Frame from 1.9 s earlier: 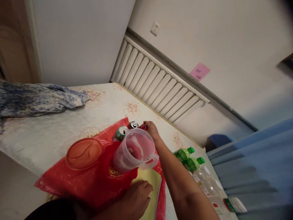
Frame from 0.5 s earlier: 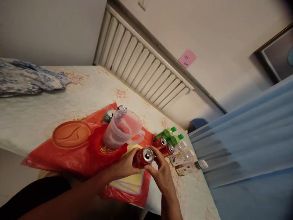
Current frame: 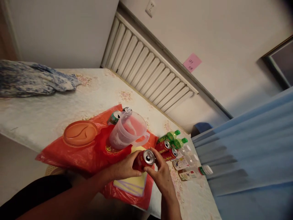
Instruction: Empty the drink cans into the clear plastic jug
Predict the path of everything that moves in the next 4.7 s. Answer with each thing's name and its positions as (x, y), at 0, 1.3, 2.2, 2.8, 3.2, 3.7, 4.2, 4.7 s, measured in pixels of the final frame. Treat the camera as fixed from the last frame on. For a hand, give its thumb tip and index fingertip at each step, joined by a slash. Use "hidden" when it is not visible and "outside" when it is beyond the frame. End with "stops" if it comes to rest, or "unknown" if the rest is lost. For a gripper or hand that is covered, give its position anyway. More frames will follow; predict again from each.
red drink can: (145, 159) (141, 160) (136, 143) stops
clear plastic jug: (127, 131) (159, 121) (167, 157) (163, 157) (162, 155) stops
left hand: (140, 174)/(147, 154) (135, 175)/(144, 154) (132, 153)/(136, 137) (131, 151)/(134, 136) stops
right hand: (145, 166)/(150, 148) (185, 118)/(187, 131) (186, 144)/(191, 154) (178, 142)/(185, 151) (174, 139)/(183, 148) (172, 138)/(180, 146) stops

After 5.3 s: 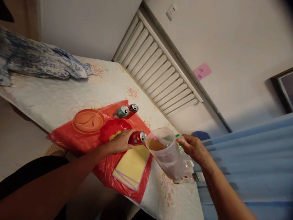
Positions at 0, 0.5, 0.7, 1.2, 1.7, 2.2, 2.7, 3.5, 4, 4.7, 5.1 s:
red drink can: (137, 138) (137, 138) (137, 138) (137, 138) (137, 139) (137, 139) (137, 139) (137, 140) (136, 138) (139, 161) (139, 165)
clear plastic jug: (166, 152) (166, 152) (166, 152) (167, 152) (167, 153) (167, 153) (167, 153) (166, 154) (165, 149) (146, 124) (131, 123)
left hand: (133, 146)/(138, 133) (133, 146)/(138, 134) (133, 146)/(137, 134) (132, 146)/(137, 133) (132, 146)/(137, 134) (132, 146)/(137, 134) (132, 146)/(137, 135) (131, 147)/(137, 135) (132, 147)/(135, 134) (128, 174)/(140, 157) (128, 179)/(139, 162)
right hand: (176, 138)/(184, 147) (176, 138)/(184, 147) (176, 138)/(184, 147) (176, 138)/(184, 147) (176, 138)/(185, 147) (176, 138)/(184, 147) (176, 138)/(183, 147) (174, 139)/(181, 147) (183, 138)/(186, 150) (171, 121)/(170, 128) (152, 122)/(152, 130)

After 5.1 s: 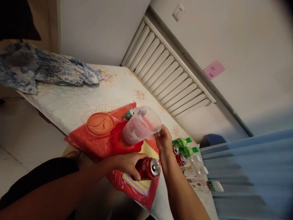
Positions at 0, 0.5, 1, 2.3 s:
red drink can: (149, 169) (151, 163) (155, 160) (182, 179)
left hand: (138, 183)/(149, 165) (143, 176)/(152, 159) (151, 171)/(157, 155) (147, 166)/(147, 164)
right hand: (162, 125)/(162, 133) (168, 141)/(165, 139) (150, 170)/(157, 158) (182, 179)/(185, 177)

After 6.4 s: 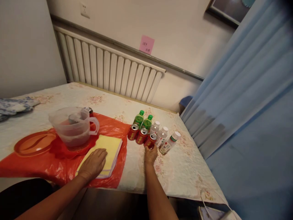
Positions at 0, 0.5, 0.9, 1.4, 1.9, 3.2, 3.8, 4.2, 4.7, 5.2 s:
right hand: (147, 145)/(152, 143) (147, 146)/(152, 143) (147, 145)/(152, 143) (147, 146)/(152, 143) (147, 146)/(152, 143) (147, 145)/(152, 143) (147, 145)/(152, 143) (148, 146)/(152, 144) (142, 156)/(143, 156) (127, 145)/(129, 144)

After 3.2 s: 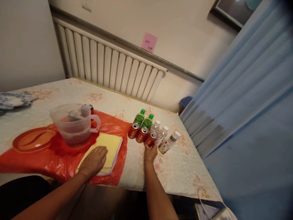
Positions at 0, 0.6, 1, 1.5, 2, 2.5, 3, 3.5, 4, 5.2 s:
clear plastic jug: (74, 125) (74, 125) (74, 125) (74, 125) (74, 125) (74, 125) (74, 125) (74, 125) (74, 125) (66, 125)
dark red can with a black top band: (89, 109) (89, 109) (89, 109) (89, 109) (89, 109) (89, 109) (88, 112) (119, 117) (114, 145) (102, 153)
left hand: (104, 155)/(108, 152) (104, 155)/(108, 152) (104, 155)/(108, 152) (103, 157)/(108, 156) (106, 158)/(110, 157) (102, 155)/(106, 154) (99, 157)/(104, 154) (103, 153)/(107, 142) (104, 156)/(105, 139) (84, 165)/(95, 147)
right hand: (147, 144)/(152, 142) (147, 144)/(152, 142) (147, 145)/(152, 143) (142, 155)/(143, 155) (128, 143)/(130, 143) (92, 114)/(95, 108) (80, 111)/(82, 107) (110, 119)/(114, 110) (107, 145)/(109, 131) (80, 116)/(92, 123)

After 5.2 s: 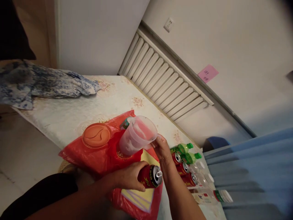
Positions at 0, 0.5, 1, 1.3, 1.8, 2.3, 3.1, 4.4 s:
clear plastic jug: (136, 136) (164, 127) (184, 154) (181, 170) (179, 170) (177, 166) (175, 163) (176, 163)
dark red can with a black top band: (150, 176) (150, 168) (146, 152) (145, 150) (145, 149) (145, 149) hidden (144, 149)
left hand: (144, 191)/(151, 170) (143, 183)/(152, 162) (142, 164)/(147, 147) (141, 161)/(145, 145) stops
right hand: (157, 136)/(157, 143) (191, 126)/(191, 138) (209, 144)/(213, 157) (201, 156)/(199, 154) (193, 157)/(190, 151) (188, 152)/(185, 148) (183, 149)/(181, 145) (183, 148)/(182, 144)

